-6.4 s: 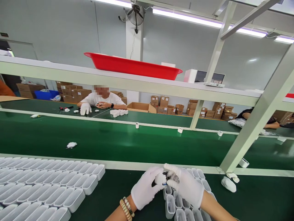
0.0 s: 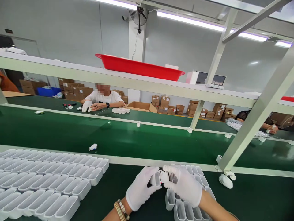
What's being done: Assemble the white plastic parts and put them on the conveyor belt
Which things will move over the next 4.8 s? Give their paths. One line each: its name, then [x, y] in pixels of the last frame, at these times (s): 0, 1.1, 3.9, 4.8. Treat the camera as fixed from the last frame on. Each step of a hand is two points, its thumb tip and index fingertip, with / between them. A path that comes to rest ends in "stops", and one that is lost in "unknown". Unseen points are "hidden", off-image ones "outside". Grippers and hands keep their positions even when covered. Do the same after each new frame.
white plastic case shell: [155, 179] [154, 177] [196, 155] [196, 155]
small white plastic insert: [93, 147] [93, 147] [93, 147] [171, 180]
left hand: [157, 183]/[159, 169] [155, 185]/[158, 173] [164, 196]/[165, 184] [160, 190]/[162, 175]

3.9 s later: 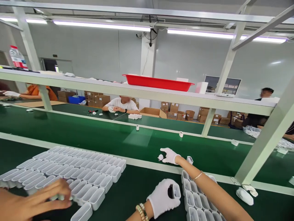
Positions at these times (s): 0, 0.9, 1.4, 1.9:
small white plastic insert: [160, 158] [182, 186] [182, 188] [181, 191]
left hand: [176, 203]/[177, 191] [172, 195]/[174, 181] stops
right hand: [162, 159]/[160, 154] [185, 195]/[178, 179] unknown

